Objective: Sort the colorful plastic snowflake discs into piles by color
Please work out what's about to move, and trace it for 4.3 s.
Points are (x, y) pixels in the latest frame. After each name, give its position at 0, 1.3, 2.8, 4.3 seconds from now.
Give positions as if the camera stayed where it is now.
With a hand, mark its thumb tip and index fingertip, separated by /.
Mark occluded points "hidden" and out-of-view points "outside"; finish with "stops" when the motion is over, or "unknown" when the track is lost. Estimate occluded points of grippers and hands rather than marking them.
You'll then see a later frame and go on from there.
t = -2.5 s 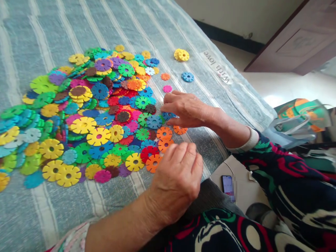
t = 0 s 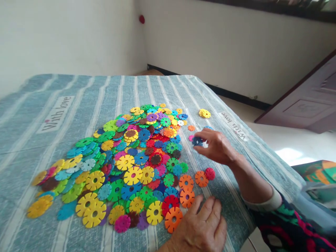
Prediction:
blue snowflake disc: (198, 141) (210, 131) stops
orange snowflake disc: (202, 178) (202, 178) (189, 183) (190, 201)
orange snowflake disc: (187, 197) (187, 197) (187, 197) (189, 206)
left hand: (223, 228)/(221, 220) (226, 233)/(222, 220) (226, 232)/(224, 222) outside
right hand: (196, 147)/(194, 143) (200, 168)/(198, 161) (196, 184)/(190, 186) (197, 203)/(191, 203)

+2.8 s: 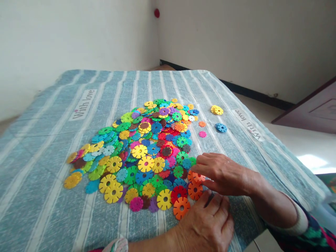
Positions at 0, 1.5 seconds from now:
orange snowflake disc: (197, 176) (197, 193)
left hand: (231, 226)/(229, 216) (242, 250)/(230, 246)
right hand: (204, 177)/(197, 179) (204, 194)/(198, 194)

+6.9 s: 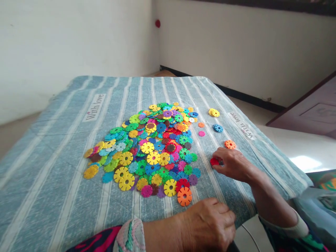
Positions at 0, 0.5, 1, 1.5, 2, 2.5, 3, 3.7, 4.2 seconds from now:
red snowflake disc: (215, 162) (209, 161) (207, 161) stops
heap of colorful snowflake discs: (147, 153) (147, 153) (147, 153) (145, 154) (142, 153) (132, 151) (133, 155) (129, 155) (118, 155)
left hand: (232, 236)/(225, 234) (230, 232)/(224, 232) (223, 216)/(221, 213) (209, 182)/(210, 181) (201, 175)/(199, 167) (177, 171)/(180, 162) (170, 177)/(177, 168) (185, 175)/(187, 163) (156, 175)/(163, 166)
right hand: (215, 163)/(216, 164) (204, 166)/(206, 165) (187, 169)/(184, 161) (171, 112)/(178, 106) (164, 113)/(169, 113) (140, 116)/(149, 114) (163, 121)/(168, 122) (163, 132)/(167, 130) (138, 133)/(145, 131)

